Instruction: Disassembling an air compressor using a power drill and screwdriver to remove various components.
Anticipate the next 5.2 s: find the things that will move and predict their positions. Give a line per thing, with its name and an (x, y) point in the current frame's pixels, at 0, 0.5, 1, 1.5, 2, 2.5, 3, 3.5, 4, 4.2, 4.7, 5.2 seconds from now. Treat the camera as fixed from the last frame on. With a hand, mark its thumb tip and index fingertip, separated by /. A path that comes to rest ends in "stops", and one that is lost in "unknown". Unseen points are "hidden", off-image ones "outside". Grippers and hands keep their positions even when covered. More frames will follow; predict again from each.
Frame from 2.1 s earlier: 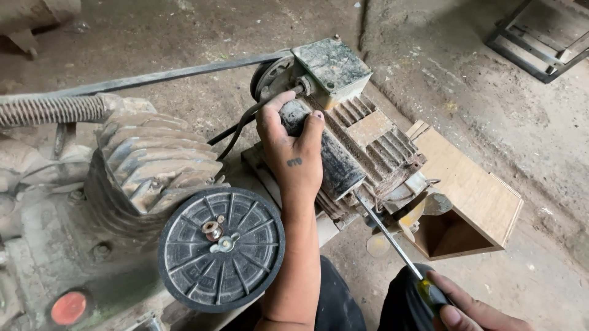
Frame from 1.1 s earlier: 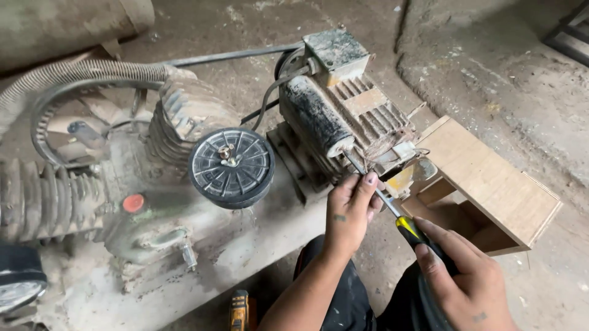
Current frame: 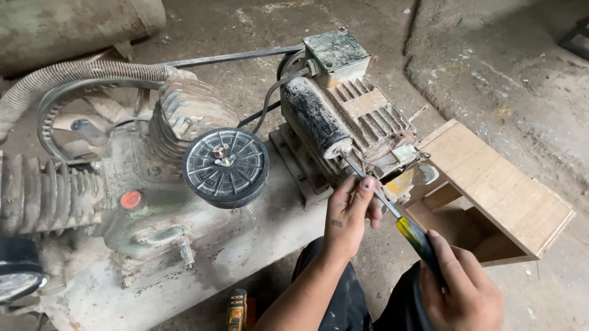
yellow and black screwdriver: (401, 222) (404, 217) (398, 225) (401, 228) (392, 248) (440, 258) (487, 262) (477, 307) (470, 292) (458, 281) (438, 260) (436, 256)
small screw: hidden hidden hidden (339, 155) (322, 199) hidden hidden hidden (350, 243) hidden hidden hidden
left hand: (370, 185)/(378, 196) (371, 188)/(385, 182) (373, 197)/(380, 188) (322, 184)/(337, 186) (323, 203)/(328, 188) (309, 225)/(317, 214) (284, 294)/(285, 299) (303, 278)/(307, 278) (344, 245)/(359, 242) (347, 245)/(350, 245) (237, 207)/(233, 196) (114, 136)/(135, 121)
right hand: (429, 263)/(432, 235) (443, 268)/(452, 245) (437, 280)/(446, 249) (444, 273)/(444, 252) (431, 285)/(438, 265) (489, 290)/(490, 273) (528, 293)/(515, 294) (513, 317)/(515, 318) (504, 304)/(506, 302) (490, 292)/(493, 289) (467, 263)/(469, 266) (463, 256)/(470, 260)

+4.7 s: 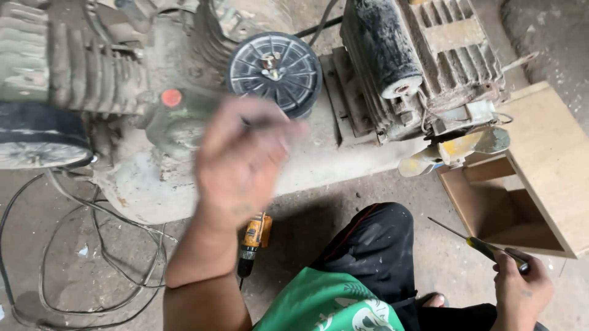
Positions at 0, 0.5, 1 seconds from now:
yellow and black screwdriver: (470, 241) (471, 237) (578, 236)
left hand: (295, 144)/(294, 130) (170, 19)/(194, 5) (323, 170)/(325, 143)
right hand: (503, 253)/(504, 255) (502, 246)/(509, 251) outside

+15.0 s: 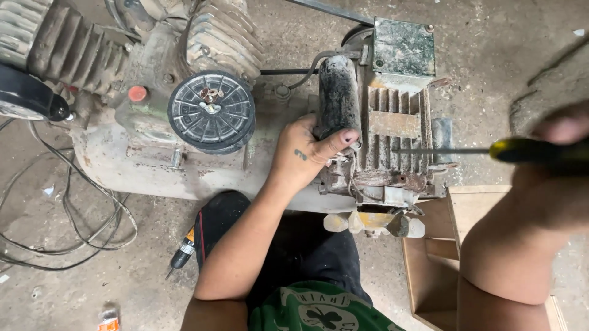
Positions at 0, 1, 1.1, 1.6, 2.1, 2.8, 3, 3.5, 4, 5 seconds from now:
yellow and black screwdriver: hidden (521, 104) (524, 95) (552, 66) (495, 86) (543, 141) (547, 135) (471, 88) (452, 91) (405, 185)
dusty cylindrical capacitor housing: (339, 99) (353, 93) (353, 90) (353, 93) (342, 89) (343, 80) (346, 81) (352, 81) (344, 87) (337, 96)
round capacitor end cap: (342, 149) (349, 137) (348, 134) (356, 138) (358, 139) (346, 139) (343, 139) (334, 140) stops
left hand: (352, 135)/(336, 138) (347, 138)/(330, 109) (348, 135)/(329, 109) (366, 145)/(352, 100) (338, 160)/(367, 110) (307, 143)/(371, 127) (304, 132)/(362, 125) (333, 117)/(354, 112) (328, 140)/(351, 111) (346, 120)/(350, 80)

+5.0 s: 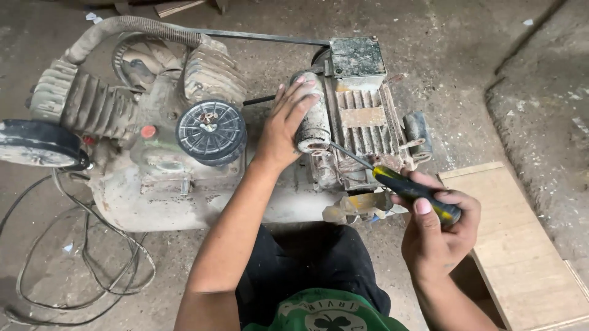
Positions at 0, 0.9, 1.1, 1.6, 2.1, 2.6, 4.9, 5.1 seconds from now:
yellow and black screwdriver: (378, 171) (394, 110) (394, 98) (386, 83) (401, 101) (395, 176) (561, 193) (532, 214)
round capacitor end cap: (314, 145) (314, 145) (323, 147) (320, 143) (331, 139) (323, 148) (322, 169) (321, 174)
left hand: (325, 131)/(319, 97) (295, 148)/(300, 121) (303, 128)/(304, 157) (315, 129)/(303, 166) (335, 138)/(306, 157) (314, 127)/(293, 164) (317, 165)/(329, 170) (320, 176)/(326, 175)
right hand: (424, 206)/(440, 201) (454, 66)/(453, 70) (451, 35)/(448, 44) (439, 10)/(433, 24) (452, 52)/(448, 63) (501, 195)/(498, 194) outside (552, 234)/(550, 232)

